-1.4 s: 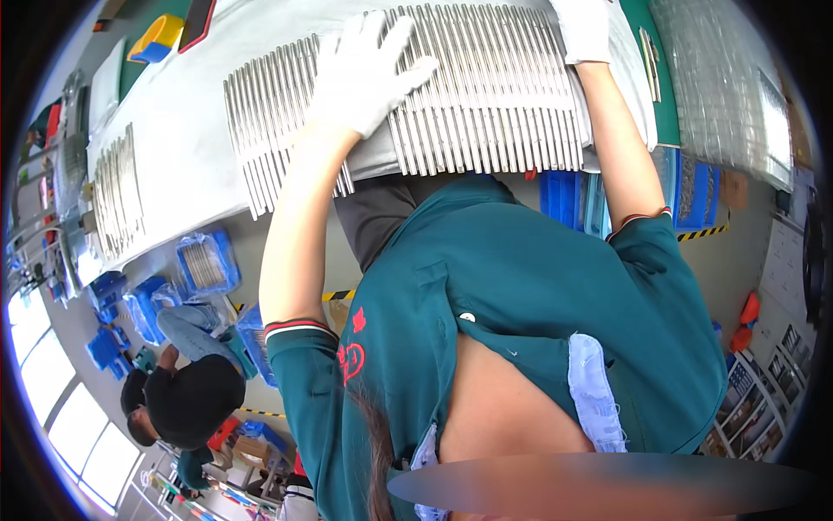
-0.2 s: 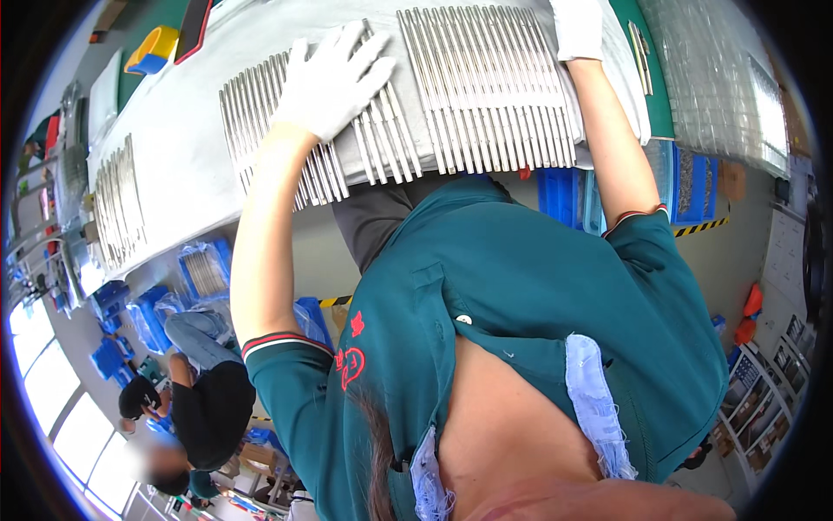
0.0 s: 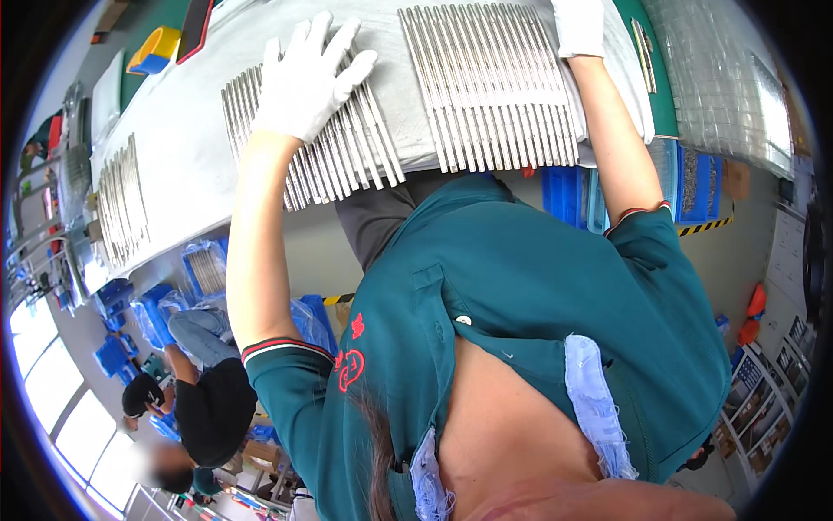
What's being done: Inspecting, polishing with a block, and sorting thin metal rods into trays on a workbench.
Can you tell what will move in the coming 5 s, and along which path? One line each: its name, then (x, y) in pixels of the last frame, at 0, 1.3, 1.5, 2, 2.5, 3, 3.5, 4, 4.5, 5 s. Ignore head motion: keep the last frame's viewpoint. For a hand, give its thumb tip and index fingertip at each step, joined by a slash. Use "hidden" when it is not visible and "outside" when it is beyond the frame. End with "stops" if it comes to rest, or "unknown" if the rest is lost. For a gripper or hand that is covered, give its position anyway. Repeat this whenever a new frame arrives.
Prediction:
row of thin metal rods: (391, 104) (404, 103) (405, 102) (418, 99) (401, 105) (381, 101) (387, 109) stops
left hand: (347, 71)/(363, 38) (497, 48)/(496, 11) (491, 51)/(487, 12) (525, 73)/(533, 39) (477, 106)/(495, 72) (395, 193)/(368, 150) (355, 198)/(305, 159) (346, 194)/(300, 153) stops
right hand: outside outside outside outside outside outside (398, 65)/(375, 24) (437, 51)/(415, 7) outside (408, 52)/(386, 13)

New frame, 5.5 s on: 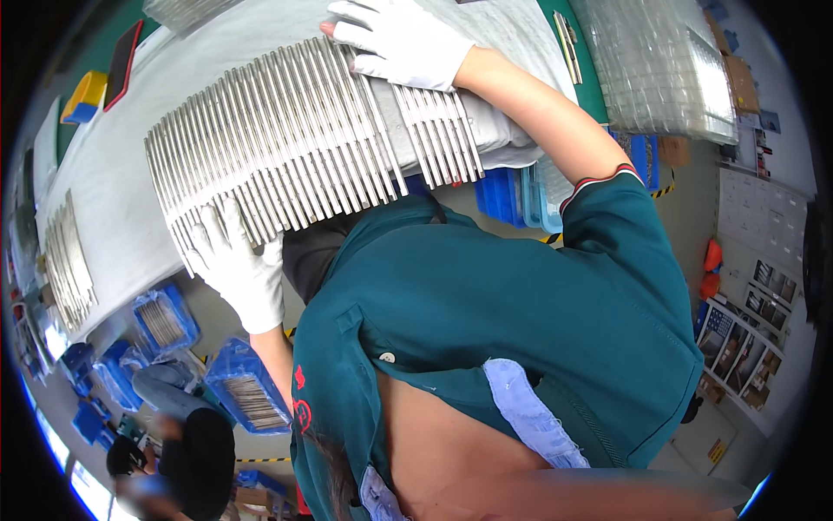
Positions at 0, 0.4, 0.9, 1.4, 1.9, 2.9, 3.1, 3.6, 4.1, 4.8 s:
row of thin metal rods: (306, 133) (307, 135) (303, 135) (303, 141) (302, 144) (282, 150) (286, 149) (295, 145) (293, 141) (277, 150)
left hand: (273, 226)/(225, 195) (278, 224)/(227, 192) (274, 226)/(225, 196) (280, 224)/(231, 191) (281, 223)/(232, 191) (285, 214)/(243, 184) (283, 217)/(242, 188) (285, 216)/(245, 189) (287, 210)/(244, 183) (279, 278)/(231, 267)
right hand: (360, 61)/(339, 26) (329, 77)/(304, 38) (328, 64)/(291, 15) (292, 86)/(258, 50) (280, 95)/(250, 62) (214, 144)/(181, 117) (240, 135)/(204, 105) (261, 125)/(227, 93) (269, 116)/(236, 80) (173, 192)/(139, 183)

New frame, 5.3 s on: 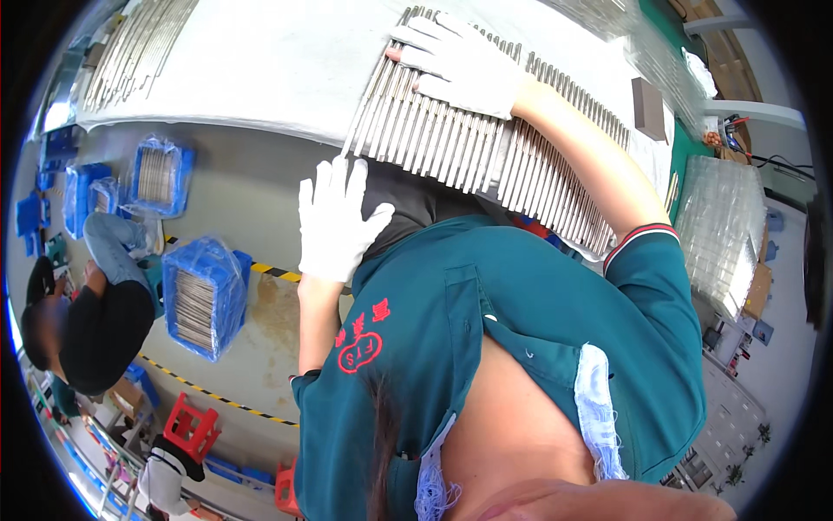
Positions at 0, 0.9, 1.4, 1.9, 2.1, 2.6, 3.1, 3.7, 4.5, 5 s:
row of thin metal rods: (484, 128) (479, 131) (491, 120) (492, 124) (492, 126) (503, 128) stops
dark brown polishing block: (648, 108) (648, 108) (648, 108) (648, 108) (648, 108) (648, 108) (648, 108) (644, 97) (685, 114) (683, 110)
left hand: (383, 208)/(356, 162) (344, 185)/(320, 161) (335, 142)/(357, 167) (367, 151)/(380, 168) (388, 171)/(397, 175) (456, 196)/(465, 196) (312, 150)/(328, 154) (356, 15)/(378, 9) (469, 29)/outside (479, 26)/outside
right hand: (416, 81)/(391, 44) (405, 78)/(379, 43) (513, 114)/(503, 69) (564, 156)/(568, 115) (543, 166)/(545, 123) (551, 20)/(531, 10) (535, 3)/outside (626, 100)/(647, 83) (668, 112)/(691, 123) (671, 111)/(692, 125)

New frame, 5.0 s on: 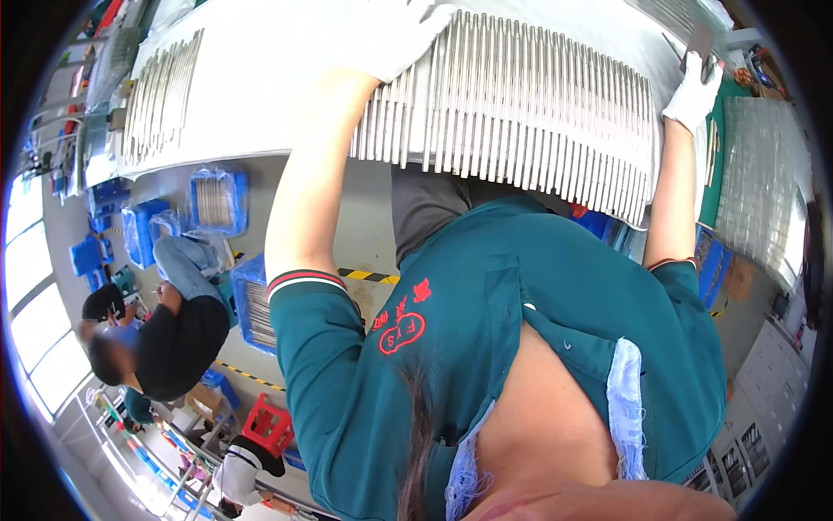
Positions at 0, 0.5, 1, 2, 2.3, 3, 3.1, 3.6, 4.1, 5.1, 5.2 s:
row of thin metal rods: (510, 102) (510, 105) (509, 110) (511, 111) (513, 109) (498, 111) (493, 109) (509, 110) (485, 103) (502, 114) (499, 115)
dark brown polishing block: (700, 46) (699, 40) (698, 52) (700, 65) hidden hidden hidden hidden hidden hidden hidden
left hand: (454, 9)/outside (420, 10)/outside (562, 49)/(555, 8) (538, 43)/(520, 0) (496, 20)/outside (557, 68)/(571, 43) (534, 60)/(556, 50) (615, 85)/(608, 46) (514, 53)/(516, 17) (601, 103)/(613, 65) (616, 111)/(628, 71)
right hand: (690, 49)/(717, 62) (689, 49)/(715, 62) (684, 33)/(711, 49) (692, 52)/(707, 58) (691, 51)/(706, 57) (689, 54)/(704, 60) (690, 53)/(704, 58) (690, 52)/(704, 58) (687, 50)/(701, 55) (684, 44)/(695, 45) (683, 46)/(696, 48)

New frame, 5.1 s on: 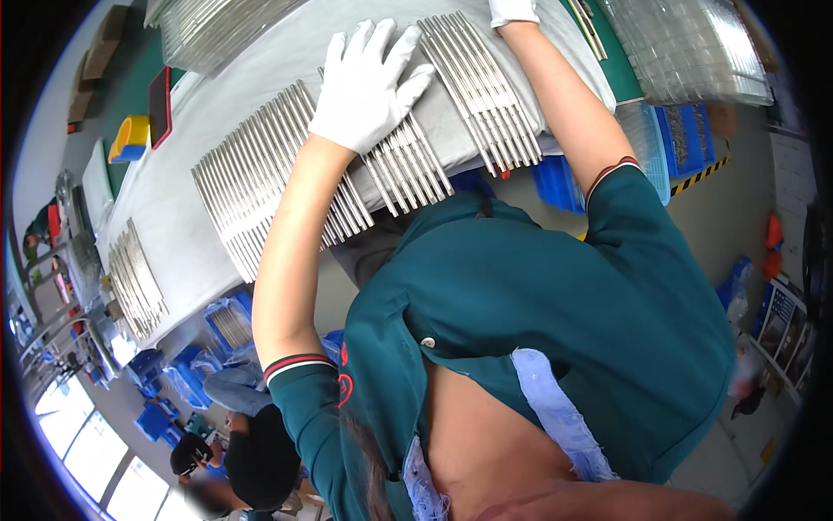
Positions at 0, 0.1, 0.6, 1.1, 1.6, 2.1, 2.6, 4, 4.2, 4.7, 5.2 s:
row of thin metal rods: (364, 146) (363, 148) (361, 147) (340, 153) (343, 147) (339, 150) (342, 151) (339, 150) (343, 149) (359, 139) (355, 141)
left hand: (430, 72)/(415, 28) (448, 67)/(433, 21) (462, 90)/(464, 53) (414, 165)/(382, 118) (510, 171)/(502, 111) (477, 189)/(466, 131) (502, 183)/(490, 115) (364, 177)/(329, 144) (382, 167)/(349, 132) (269, 192)/(233, 171) (279, 202)/(274, 176)

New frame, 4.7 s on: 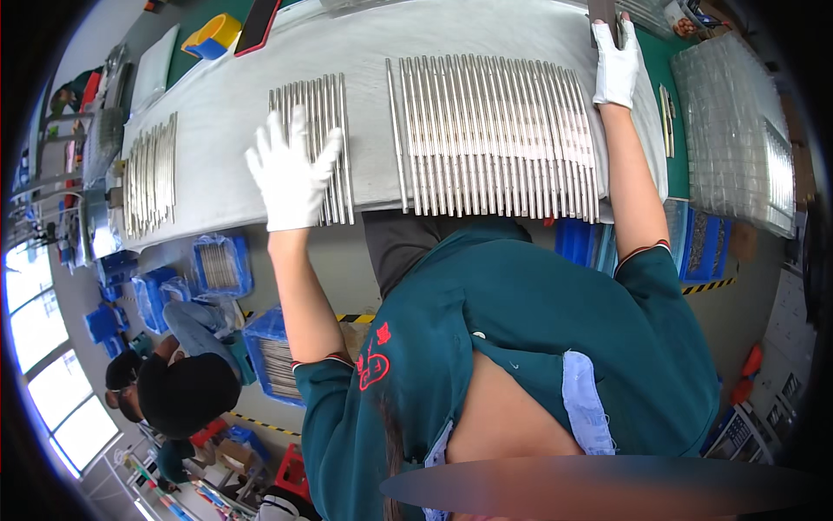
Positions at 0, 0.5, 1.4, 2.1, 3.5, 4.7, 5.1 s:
row of thin metal rods: (442, 138) (436, 138) (447, 133) (452, 137) (445, 138) (426, 137) (424, 137)
dark brown polishing block: (603, 12) (603, 7) (601, 8) (599, 7) (597, 19) (583, 24) (601, 38)
left hand: (337, 148)/(311, 113) (339, 163)/(346, 137) (363, 147)/(373, 121) (387, 162)/(392, 131) (529, 192)/(528, 137) (525, 231)/(532, 177) (460, 224)/(448, 173)

